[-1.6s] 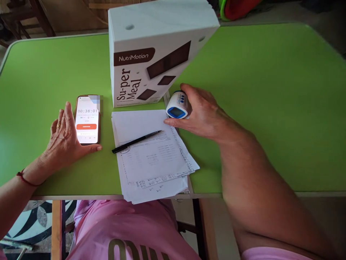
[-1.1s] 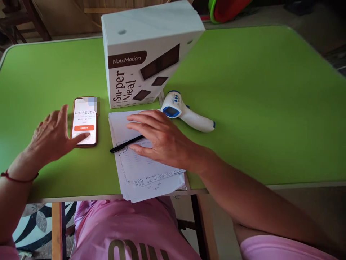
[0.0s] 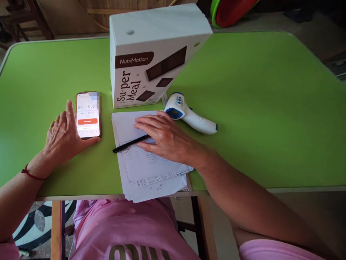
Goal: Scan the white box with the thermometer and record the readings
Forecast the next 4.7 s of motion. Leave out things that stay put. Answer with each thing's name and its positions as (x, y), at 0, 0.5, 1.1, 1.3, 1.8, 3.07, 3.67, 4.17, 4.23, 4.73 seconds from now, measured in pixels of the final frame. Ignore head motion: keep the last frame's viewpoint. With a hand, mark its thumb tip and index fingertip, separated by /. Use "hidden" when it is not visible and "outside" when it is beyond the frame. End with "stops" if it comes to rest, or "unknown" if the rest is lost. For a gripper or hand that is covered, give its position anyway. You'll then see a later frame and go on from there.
white NutriMotion Super Meal box: (150, 69) (150, 69) (150, 69) (150, 69) (150, 69) (150, 69) (154, 70) (148, 47) (151, 63) (145, 67)
white and blue infrared thermometer: (188, 115) (188, 115) (188, 115) (188, 115) (188, 115) (188, 115) (188, 115) (253, 66) (225, 82) (166, 112)
black pen: (135, 142) (135, 142) (135, 142) (135, 139) hidden (147, 117) (138, 142) stops
smartphone in an orange case: (88, 115) (87, 106) stops
left hand: (97, 138)/(71, 99) (96, 127)/(69, 92) (97, 128)/(72, 93) (98, 130)/(71, 93) (155, 199)/(166, 158) (120, 133)/(114, 145) (128, 106)/(118, 75) (135, 85)/(125, 77) (136, 90)/(126, 84) (137, 104)/(123, 85)
right hand: (139, 140)/(130, 131) (139, 140)/(130, 131) (140, 140)/(132, 133) (145, 134)/(138, 136) (212, 90)/(214, 99) (160, 118)/(153, 119) (173, 124)/(186, 111) (197, 99)/(204, 84) (183, 107)/(181, 96) (147, 123)/(146, 119)

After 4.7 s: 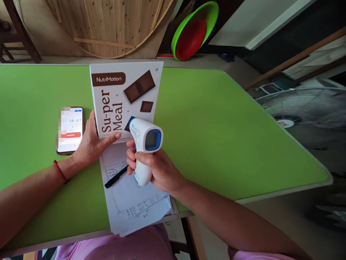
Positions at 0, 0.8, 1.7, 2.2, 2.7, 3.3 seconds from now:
white NutriMotion Super Meal box: (124, 105) (125, 104) (125, 106) (123, 99) (118, 101) (124, 107)
white and blue infrared thermometer: (144, 147) (142, 147) (142, 149) (170, 135) (166, 131) (170, 141)
black pen: (118, 176) (118, 176) (118, 176) (118, 176) (118, 176) (123, 170)
left hand: (121, 133)/(107, 113) (120, 134)/(105, 116) (121, 138)/(108, 117) (116, 132)/(96, 107) (112, 129)/(96, 106) (115, 132)/(104, 107)
right hand: (130, 154)/(129, 146) (128, 153)/(128, 151) (127, 153)/(130, 161) (147, 144)/(152, 144) (160, 143)/(172, 139) (138, 158)/(138, 166)

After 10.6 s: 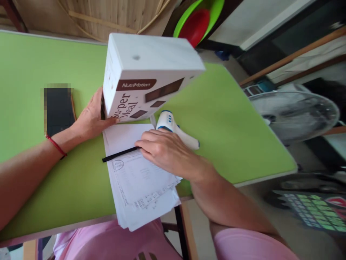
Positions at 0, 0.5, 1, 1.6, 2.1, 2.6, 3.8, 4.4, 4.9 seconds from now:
white NutriMotion Super Meal box: (145, 91) (140, 76) (144, 96) (142, 98) (143, 99) (142, 99) (132, 87) (139, 89) (141, 89)
white and blue infrared thermometer: (176, 130) (177, 123) (172, 156) (171, 152) (171, 152) (171, 150) (179, 128) (180, 136) (180, 136)
black pen: (125, 152) (130, 147) (130, 147) (130, 147) (130, 147) (130, 147) (130, 147) (132, 145) (140, 132)
left hand: (120, 122)/(114, 91) (132, 111)/(117, 103) (131, 126)/(114, 112) (131, 131)/(116, 114) (131, 132)/(117, 113) (130, 130)/(113, 111) (117, 118)/(104, 90) (104, 131)/(107, 92) (107, 131)/(109, 93)
right hand: (146, 146)/(142, 152) (173, 133)/(182, 129) (153, 167)/(146, 159) (143, 160)/(144, 164) (142, 159)/(145, 167) (145, 158)/(151, 156) (165, 138)/(182, 136) (142, 142)/(145, 148) (116, 133)/(122, 132)

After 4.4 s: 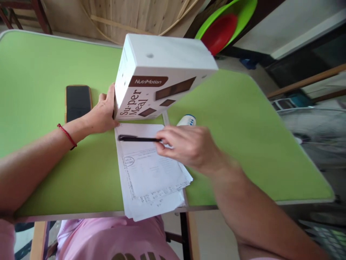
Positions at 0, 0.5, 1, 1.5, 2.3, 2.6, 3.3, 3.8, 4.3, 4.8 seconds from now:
black pen: (143, 139) (152, 127) (150, 128) (150, 128) (152, 127) (152, 128) (155, 127) (154, 127) (154, 126) (165, 140)
left hand: (115, 126)/(122, 88) (118, 126)/(124, 90) (121, 127)/(124, 90) (120, 127)/(126, 87) (119, 125)/(123, 84) (119, 126)/(124, 85) (121, 126)/(124, 85) (118, 126)/(123, 87) (119, 126)/(124, 86) (122, 125)/(123, 87)
right hand: (152, 139)/(155, 145) (128, 128)/(133, 128) (126, 128)/(131, 131) (128, 128)/(131, 131) (129, 128)/(132, 131) (130, 127)/(133, 130) (130, 125)/(136, 129) (131, 125)/(135, 129) (130, 126)/(134, 130) (147, 140)/(148, 132)

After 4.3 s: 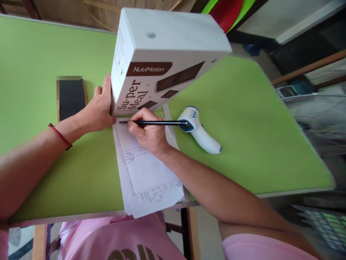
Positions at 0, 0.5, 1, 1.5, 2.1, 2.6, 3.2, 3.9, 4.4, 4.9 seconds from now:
white NutriMotion Super Meal box: (155, 77) (153, 78) (145, 76) (142, 72) (162, 81) (164, 94) (165, 97) (165, 97) (164, 96) (160, 97)
white and blue infrared thermometer: (197, 130) (197, 130) (197, 130) (197, 130) (192, 122) (273, 131) (179, 154) (177, 154) (176, 153) (209, 160)
black pen: (154, 122) (167, 137) (172, 145) (160, 149) (151, 154) stops
left hand: (117, 122)/(120, 78) (120, 121)/(120, 79) (124, 110)/(118, 79) (129, 105)/(116, 80) (148, 110)/(130, 99) (146, 123)/(127, 102) (143, 130)/(129, 104) (145, 130)/(133, 104) (145, 130)/(135, 104) (144, 126)/(130, 101)
right hand: (128, 121)/(133, 126) (146, 135)/(148, 127) (143, 149)/(149, 131) (161, 141)/(149, 136) (182, 129)/(189, 118) (218, 142)/(211, 128) (159, 154)/(151, 147) (156, 154)/(153, 150) (152, 155)/(151, 155) (181, 163)/(178, 156)

